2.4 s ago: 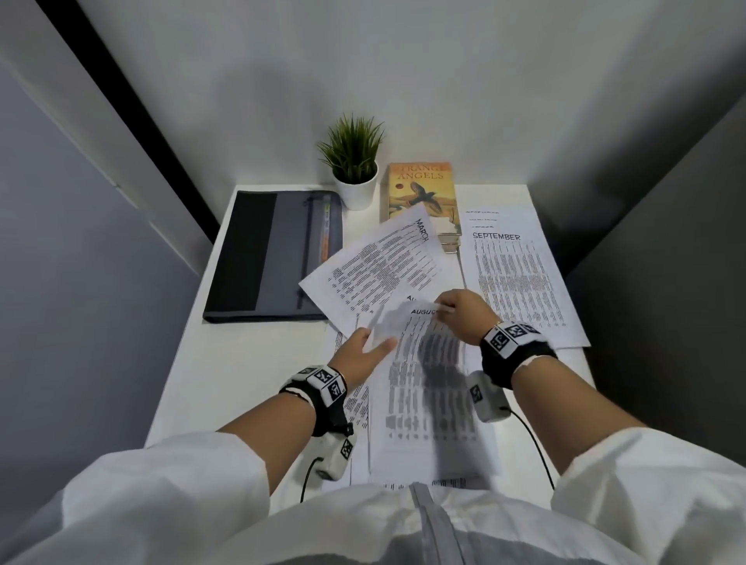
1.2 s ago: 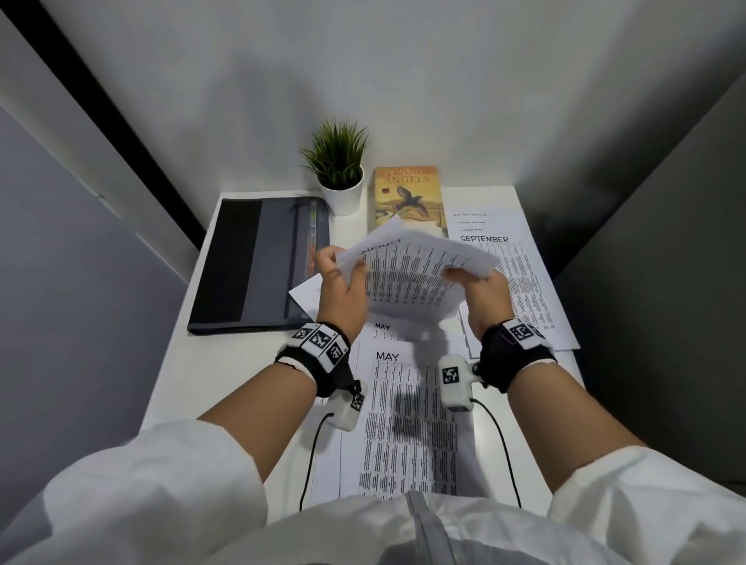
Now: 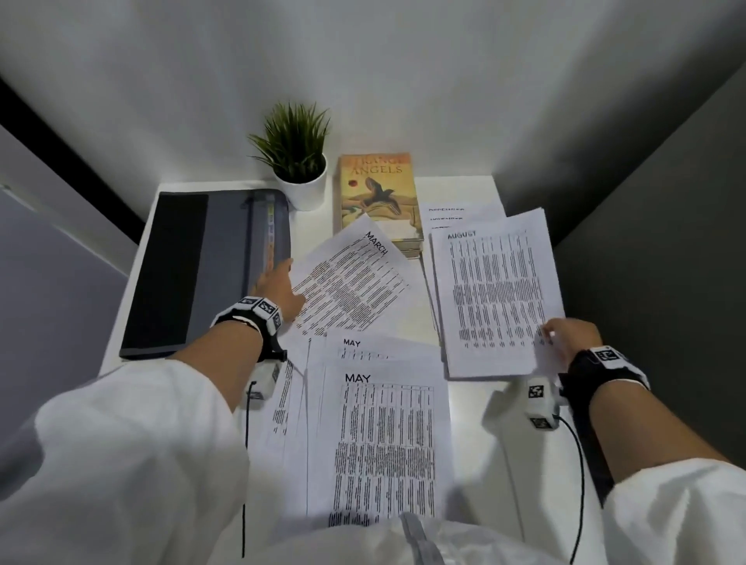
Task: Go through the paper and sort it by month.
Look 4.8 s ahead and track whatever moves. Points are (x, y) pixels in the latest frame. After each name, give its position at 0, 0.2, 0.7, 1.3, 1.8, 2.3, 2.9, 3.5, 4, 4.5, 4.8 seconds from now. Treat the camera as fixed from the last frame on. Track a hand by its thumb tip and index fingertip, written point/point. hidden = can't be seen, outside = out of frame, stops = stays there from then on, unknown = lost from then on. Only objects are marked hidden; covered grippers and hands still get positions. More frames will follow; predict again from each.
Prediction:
August printed sheets: (499, 294) (496, 304) (487, 309) stops
March printed sheet: (352, 283) (354, 284) (293, 244) (388, 418) (396, 467) (397, 463) (397, 473) (393, 475) stops
stack of mixed month sheets: (379, 431) (379, 431) (379, 431) (379, 431) (379, 431) (347, 390) (359, 383) stops
left hand: (301, 297)/(290, 261) (299, 293)/(290, 266) (218, 226)/(226, 226) (334, 417)/(338, 409) (326, 391)/(327, 357) (338, 378)/(340, 375) (338, 374)/(332, 381) (340, 370)/(330, 387) (313, 380)/(326, 365) (333, 379)/(328, 382) (329, 367)/(319, 390)
right hand: (543, 326)/(541, 331) (547, 331)/(546, 339) (539, 332)/(553, 337) (408, 339)/(408, 331) (394, 389)/(392, 375) (391, 392)/(388, 381) (389, 377)/(378, 372) (382, 387)/(385, 398) (383, 381)/(392, 406) (379, 388)/(367, 373) (378, 387)/(385, 404)

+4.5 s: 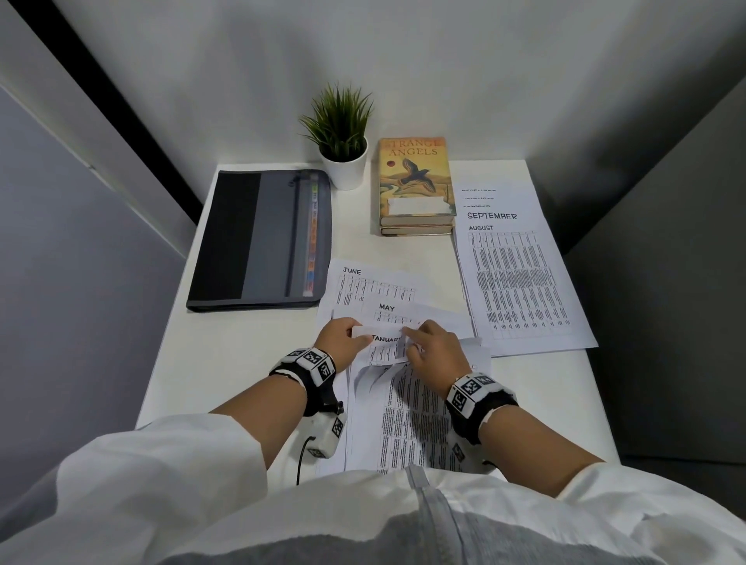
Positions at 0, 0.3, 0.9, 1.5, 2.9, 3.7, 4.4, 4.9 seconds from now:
July printed sheets: hidden hidden (386, 350) (383, 369) (384, 380) stops
stack of mixed month sheets: (385, 350) (387, 351) (386, 370) (384, 353) stops
left hand: (369, 335)/(364, 338) (366, 323)/(356, 343) (362, 330)/(348, 341) (366, 335)/(363, 347) (375, 348)/(367, 346) (369, 333)/(362, 330) (370, 344)/(360, 347) (364, 343)/(356, 350)
right hand: (411, 343)/(400, 331) (411, 341)/(417, 357) (411, 341)/(418, 359) (396, 360)/(398, 359) (407, 378)/(406, 372) (406, 377)/(405, 374) (400, 370)/(401, 369) (403, 377)/(400, 376)

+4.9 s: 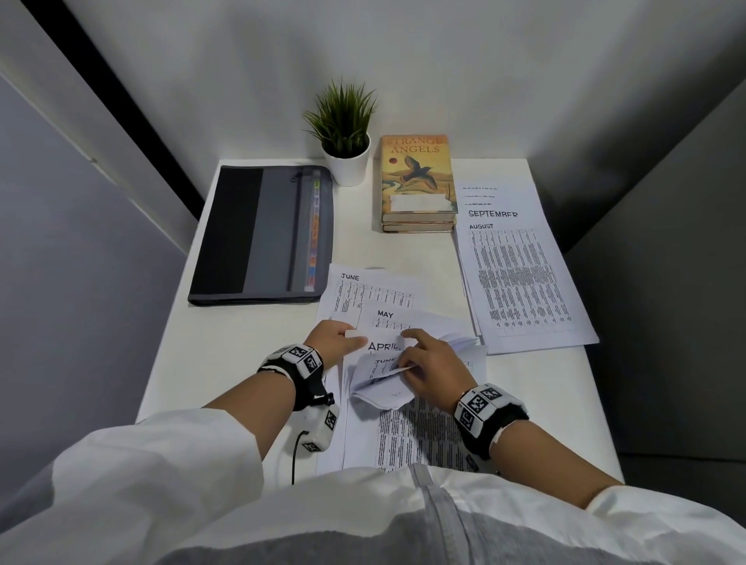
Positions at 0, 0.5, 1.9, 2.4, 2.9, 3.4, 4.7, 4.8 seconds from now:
July printed sheets: (382, 375) (380, 348) hidden hidden hidden hidden hidden hidden
left hand: (364, 338)/(357, 345) (358, 331)/(359, 338) (374, 331)/(356, 314) (368, 337)/(357, 337) (367, 336)/(351, 344) (347, 323)/(333, 312) (340, 322)/(323, 335) (344, 324)/(343, 333)
right hand: (403, 373)/(400, 371) (398, 368)/(396, 367) (409, 366)/(409, 361) (399, 356)/(400, 348) (398, 360)/(405, 356) (397, 363)/(396, 353) (399, 358)/(393, 347) (397, 357)/(391, 346)

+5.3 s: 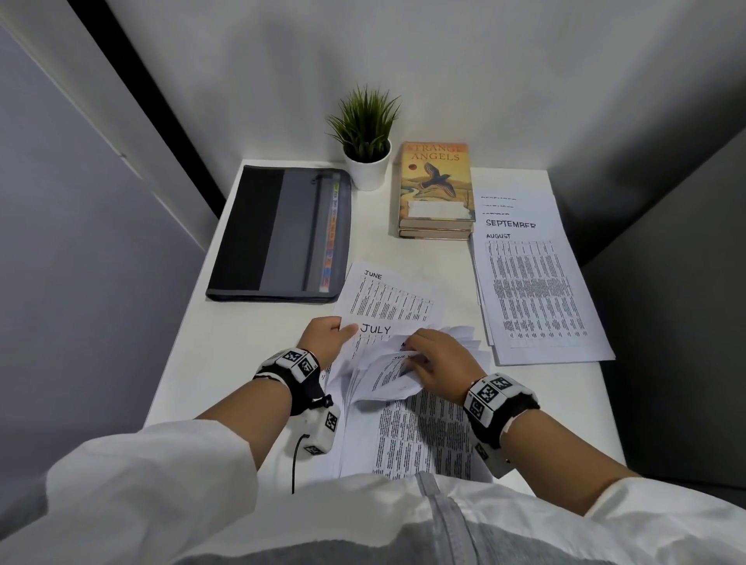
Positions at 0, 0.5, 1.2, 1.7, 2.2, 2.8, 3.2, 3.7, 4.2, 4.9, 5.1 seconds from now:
March printed sheet: (422, 433) (422, 427) (417, 406) (417, 406) (417, 406) (417, 406) (417, 406) (417, 406) (417, 406) (418, 419) (420, 420)
July printed sheets: (379, 334) (384, 321) (371, 332) (404, 219) (445, 210) (434, 225) (517, 270) (537, 305) stops
stack of mixed month sheets: (382, 365) (381, 368) (413, 325) (413, 325) (413, 325) (413, 325) (413, 325) (413, 325) (413, 325) (413, 325) (394, 338)
left hand: (355, 326)/(337, 336) (352, 292)/(354, 290) (369, 298)/(361, 304) (353, 195)/(353, 183) (385, 201)/(361, 189) (383, 227)/(366, 216) (400, 310)/(401, 302) (385, 337)/(395, 322) (379, 339)/(379, 332) (377, 350)/(378, 346) (367, 341)/(372, 342)
right hand: (409, 363)/(404, 353) (419, 354)/(413, 356) (396, 317)/(408, 319) (461, 179)/(517, 131) (485, 218)/(491, 201) (468, 255)/(464, 252) (565, 292)/(561, 291) (592, 321)/(593, 325) (498, 305)/(493, 296) (416, 355)/(419, 352) (426, 351)/(421, 351)

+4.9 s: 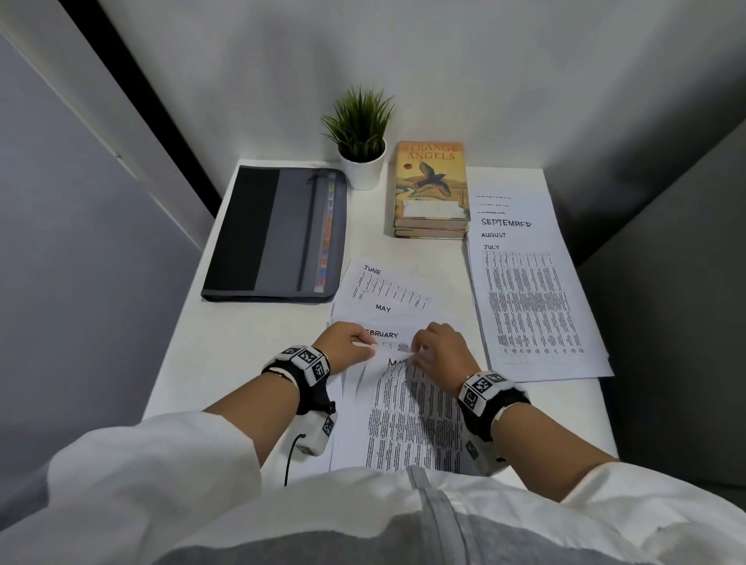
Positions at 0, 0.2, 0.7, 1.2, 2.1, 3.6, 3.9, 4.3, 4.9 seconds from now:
stack of mixed month sheets: (390, 335) (389, 339) (388, 346) (386, 354) (388, 356) (386, 361) (380, 366) (380, 374) (373, 352)
June printed sheets: hidden hidden hidden hidden hidden (374, 337) (380, 349) (378, 353) (377, 376)
left hand: (372, 351)/(373, 347) (363, 342)/(367, 343) (375, 355)/(378, 361) (360, 332)/(361, 324) (371, 343)/(366, 344) (368, 344)/(368, 352) (357, 325)/(356, 322) (358, 337)/(352, 345) (356, 336)/(349, 347)
right hand: (411, 356)/(415, 352) (421, 351)/(416, 352) (415, 363)/(403, 350) (414, 342)/(405, 335) (408, 357)/(411, 361) (413, 350)/(402, 341) (404, 344)/(410, 365) (403, 347)/(392, 321) (397, 367)/(397, 358)

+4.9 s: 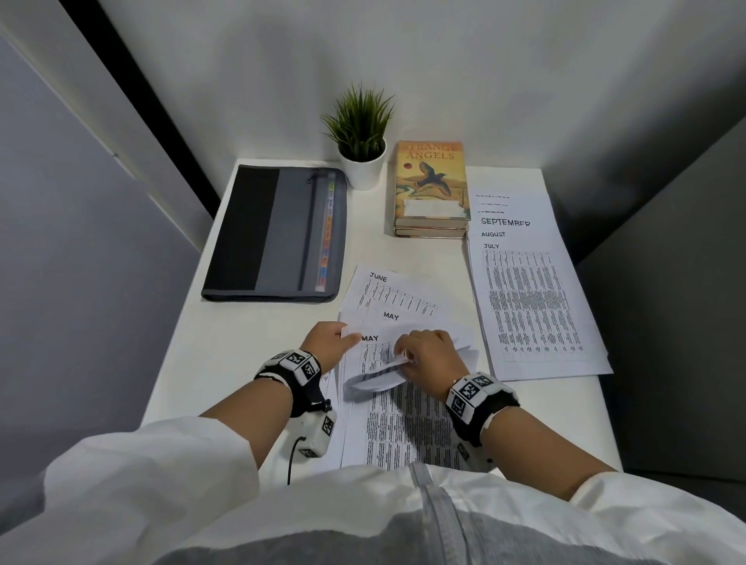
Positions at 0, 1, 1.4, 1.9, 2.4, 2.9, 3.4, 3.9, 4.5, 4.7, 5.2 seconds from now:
stack of mixed month sheets: (375, 350) (381, 354) (379, 355) (378, 355) (378, 354) (379, 362) (385, 352) (383, 341) (360, 395) (349, 396) (349, 396)
June printed sheets: (380, 374) (381, 377) (381, 373) (380, 375) (380, 373) (383, 378) (393, 375) (388, 376) (391, 358) (393, 350) (389, 347)
left hand: (358, 334)/(351, 345) (366, 340)/(357, 342) (362, 337)/(356, 338) (361, 340)/(356, 342) (358, 334)/(358, 341) (362, 331)/(353, 323) (353, 335)/(348, 332) (365, 344)/(365, 344) (379, 341)/(377, 339) (377, 351)/(376, 350) (341, 311)/(334, 315)
right hand: (399, 365)/(399, 356) (405, 374)/(403, 367) (404, 375)/(403, 367) (405, 374)/(402, 366) (402, 377)/(401, 369) (400, 375)/(401, 369) (417, 366)/(419, 364) (405, 370)/(409, 366) (408, 360)/(405, 348) (410, 341)/(412, 333) (404, 340)/(405, 336)

